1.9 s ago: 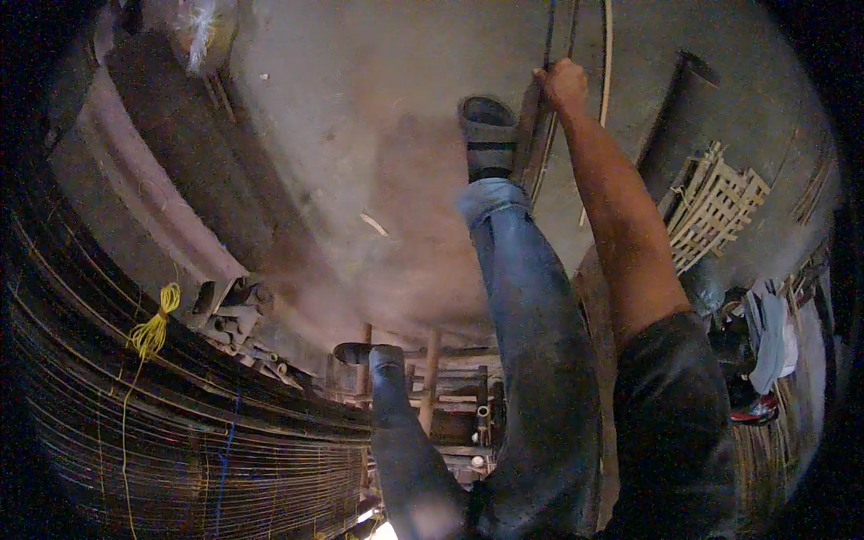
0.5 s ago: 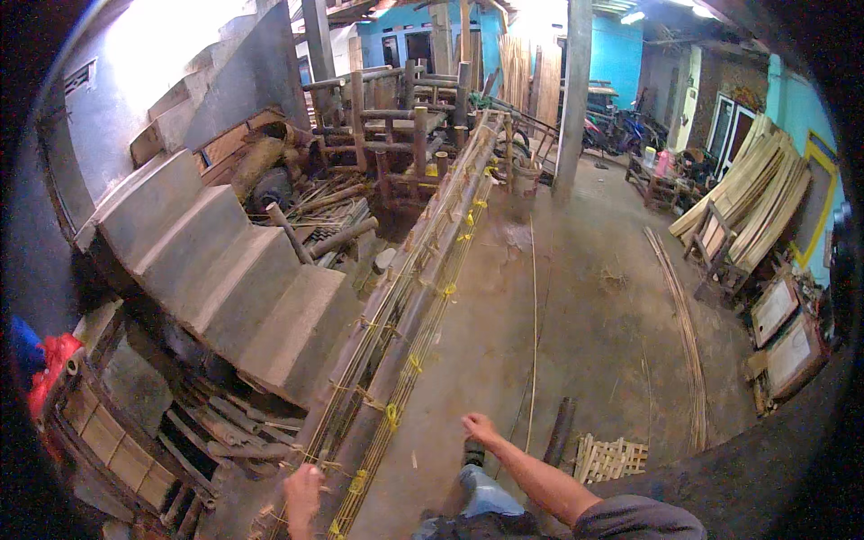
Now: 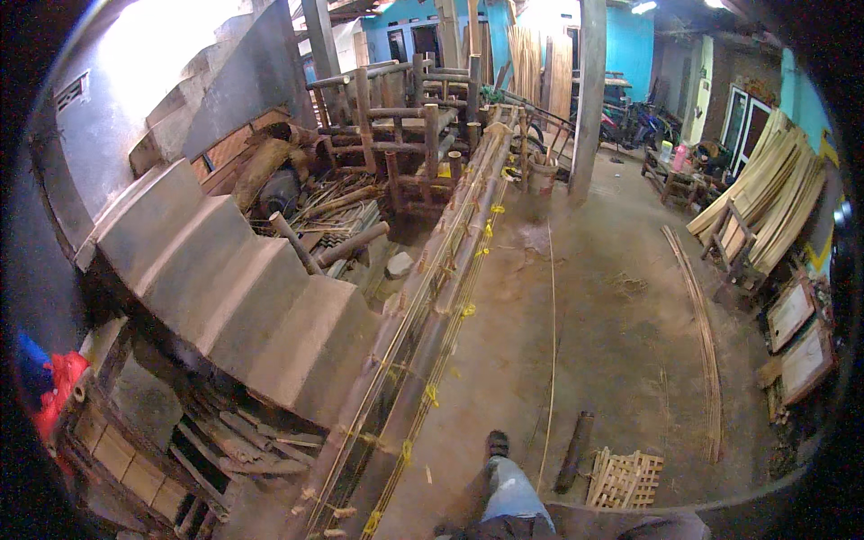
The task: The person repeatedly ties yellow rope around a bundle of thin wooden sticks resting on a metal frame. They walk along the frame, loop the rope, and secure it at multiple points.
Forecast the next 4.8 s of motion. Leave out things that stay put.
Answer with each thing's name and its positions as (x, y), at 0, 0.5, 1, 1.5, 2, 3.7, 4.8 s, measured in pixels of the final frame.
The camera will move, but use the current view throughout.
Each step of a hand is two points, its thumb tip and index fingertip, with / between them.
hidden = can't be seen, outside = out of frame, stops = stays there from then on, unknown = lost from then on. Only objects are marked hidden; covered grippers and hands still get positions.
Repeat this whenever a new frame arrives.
long thin bamboo strip: (562, 370) (566, 316) (567, 277) (562, 224) (491, 150) stops
left hand: outside (550, 314)/(553, 306) (572, 190)/(576, 193) (493, 139)/(493, 141) (499, 127)/(495, 128) (491, 144)/(493, 156) (488, 149)/(488, 159)
right hand: (558, 512)/(560, 517) (536, 361)/(537, 363) (569, 317)/(572, 325) (561, 238)/(563, 245) (496, 122)/(492, 126) (488, 127)/(491, 132) (484, 110)/(486, 118)

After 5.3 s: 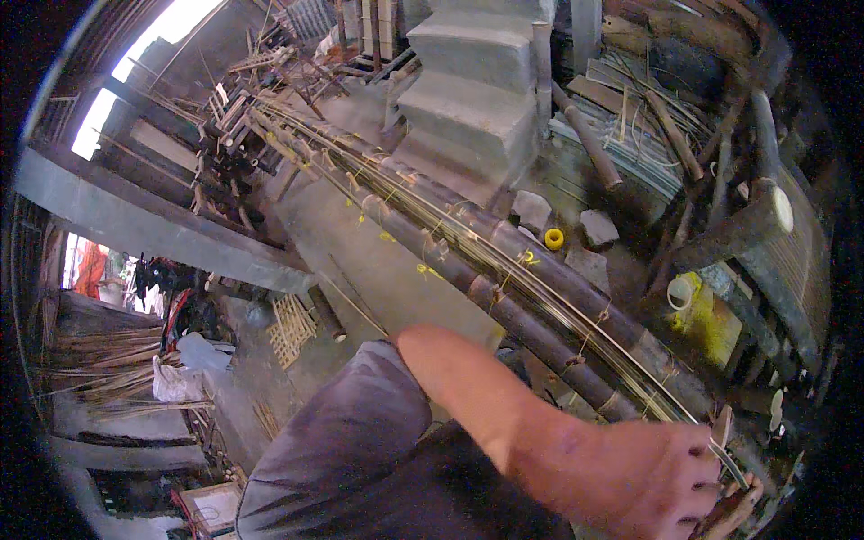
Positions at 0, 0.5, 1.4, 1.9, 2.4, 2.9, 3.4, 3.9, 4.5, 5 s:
long thin bamboo strip: (520, 271) (565, 308) (581, 320) (569, 310) (517, 277) (556, 307) (556, 308) (561, 329) stops
yellow rope bundle: hidden hidden hidden hidden hidden hidden hidden (670, 339) (735, 366) (755, 357)
yellow rope bundle: hidden hidden hidden hidden hidden (700, 339) (700, 339) (629, 369) (518, 399) hidden
left hand: (648, 532)/(679, 523) (637, 366)/(631, 361) (633, 356)/(610, 349) (632, 360)/(615, 351) (652, 497)/(699, 462) (614, 352)/(614, 347) (628, 376)/(631, 374) (637, 395)/(640, 389) (697, 326)/(689, 332) (688, 421)/(688, 406)
right hand: (758, 490)/(759, 477) (759, 468)/(747, 464) (747, 404)/(726, 405) (755, 401)/(737, 395) (753, 484)/(753, 461) (645, 480)/(642, 468) (585, 423)/(585, 414) (672, 317)/(670, 318) (560, 425)/(564, 425) (616, 474)/(619, 468)

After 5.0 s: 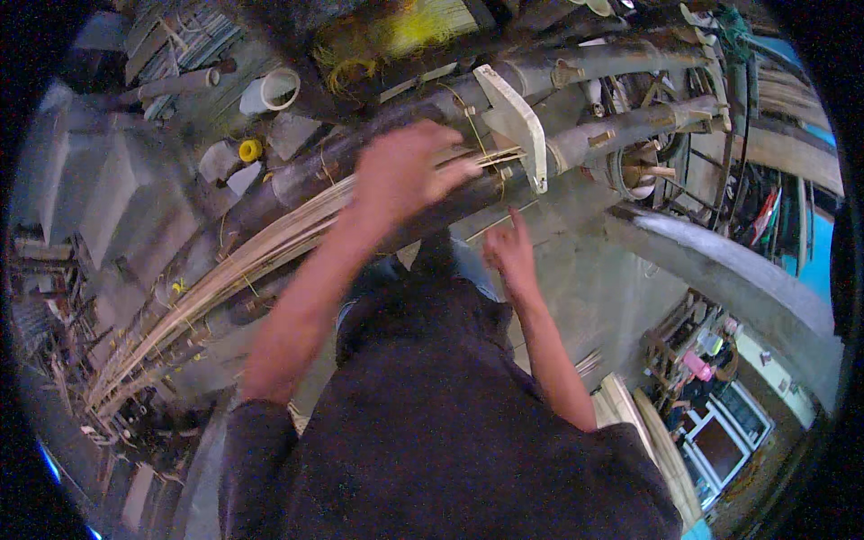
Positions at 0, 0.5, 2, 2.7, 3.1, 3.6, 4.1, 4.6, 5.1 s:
yellow rope bundle: hidden (298, 136) (402, 33) (345, 45) (349, 50) (349, 50) hidden hidden hidden
yellow rope bundle: hidden hidden hidden hidden hidden hidden hidden (195, 359) (184, 139)
left hand: (454, 154)/(440, 137) (472, 167)/(472, 158) (407, 42)/(419, 53) (434, 38)/(429, 50) (441, 160)/(437, 147) (438, 188)/(434, 148) (203, 264)/(196, 242) (257, 268)/(245, 251) (258, 263)/(256, 258)
right hand: (484, 251)/(484, 236) (366, 124)/(351, 93) (496, 10)/outside (591, 271)/(588, 268) (501, 238)/(503, 217) (494, 248)/(490, 233) (309, 324)/(318, 296) (177, 345)/(171, 337) (248, 302)/(258, 300)

